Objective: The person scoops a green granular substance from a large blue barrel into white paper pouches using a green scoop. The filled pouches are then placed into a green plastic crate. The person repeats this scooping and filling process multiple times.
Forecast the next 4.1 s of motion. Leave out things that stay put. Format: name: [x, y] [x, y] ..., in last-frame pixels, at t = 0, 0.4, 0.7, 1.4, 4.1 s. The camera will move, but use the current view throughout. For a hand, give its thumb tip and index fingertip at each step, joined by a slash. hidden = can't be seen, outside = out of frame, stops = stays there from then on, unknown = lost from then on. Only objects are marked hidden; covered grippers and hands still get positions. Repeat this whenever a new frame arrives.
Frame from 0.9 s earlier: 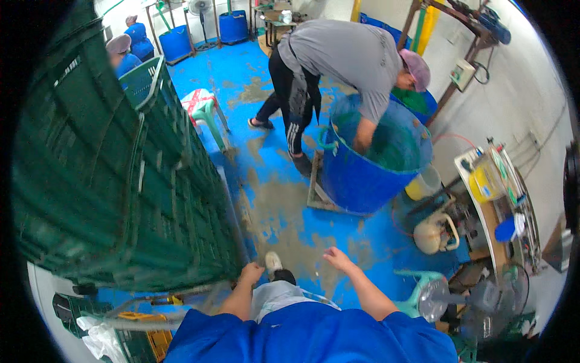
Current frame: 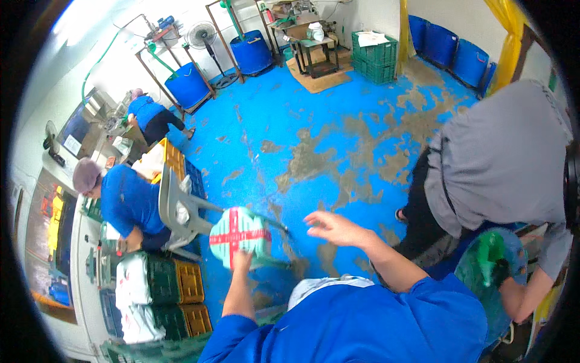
left hand: [255, 253]/[249, 255] [248, 256]/[242, 258] [245, 140]/[243, 144] [243, 137]/[240, 141] [237, 42]/[231, 42]
right hand: [313, 233]/[310, 222] [344, 187]/[348, 185] [378, 196]/[385, 200] [306, 49]/[310, 51] outside

